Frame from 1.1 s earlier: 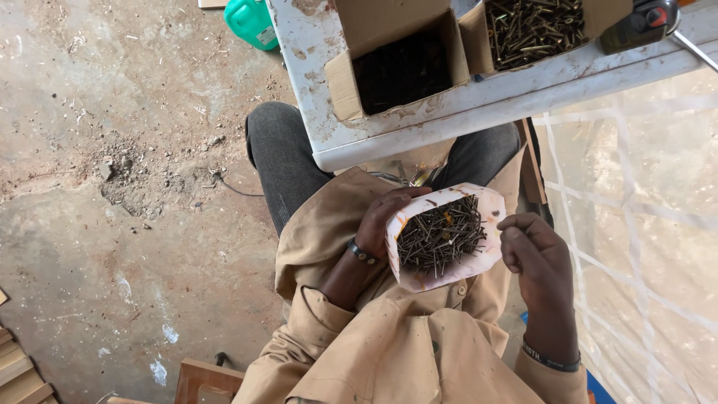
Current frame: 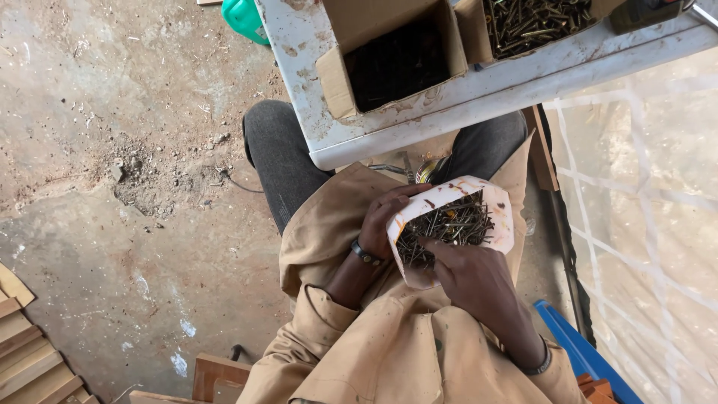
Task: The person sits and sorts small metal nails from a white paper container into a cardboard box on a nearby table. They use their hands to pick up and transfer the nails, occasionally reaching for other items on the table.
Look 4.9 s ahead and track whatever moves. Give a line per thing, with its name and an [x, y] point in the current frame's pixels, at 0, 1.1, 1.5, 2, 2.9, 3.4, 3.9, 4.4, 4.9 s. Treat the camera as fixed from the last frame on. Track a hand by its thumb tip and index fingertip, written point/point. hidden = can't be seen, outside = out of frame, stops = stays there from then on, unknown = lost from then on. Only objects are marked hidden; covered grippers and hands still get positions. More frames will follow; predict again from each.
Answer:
white container of nails: [450, 229] [450, 230] [449, 229] [449, 232] [446, 234] [459, 219] [449, 231] [420, 210] [416, 206]
left hand: [408, 199]/[427, 182] [406, 199]/[426, 183] [407, 198]/[427, 182] [407, 199]/[428, 184] [402, 192]/[421, 182] [413, 215]/[425, 174] [395, 174]/[446, 170] [369, 168]/[424, 155] [347, 183]/[392, 162]
right hand: [437, 257]/[428, 242] [439, 237]/[445, 235] [445, 261]/[432, 232] [505, 251]/[495, 234] [505, 244]/[490, 227] [507, 245]/[501, 254] [494, 223]/[509, 235] [494, 193]/[482, 203] [436, 192]/[431, 172]

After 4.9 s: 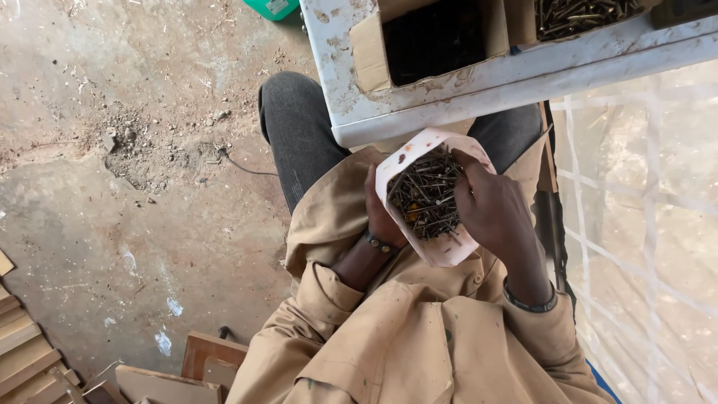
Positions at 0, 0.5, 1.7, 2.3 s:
small brass screw: hidden hidden [449, 186] [519, 219]
right hand: [462, 182]/[456, 161] [423, 235]/[417, 202] [445, 192]/[456, 191] [527, 203]/[518, 211]

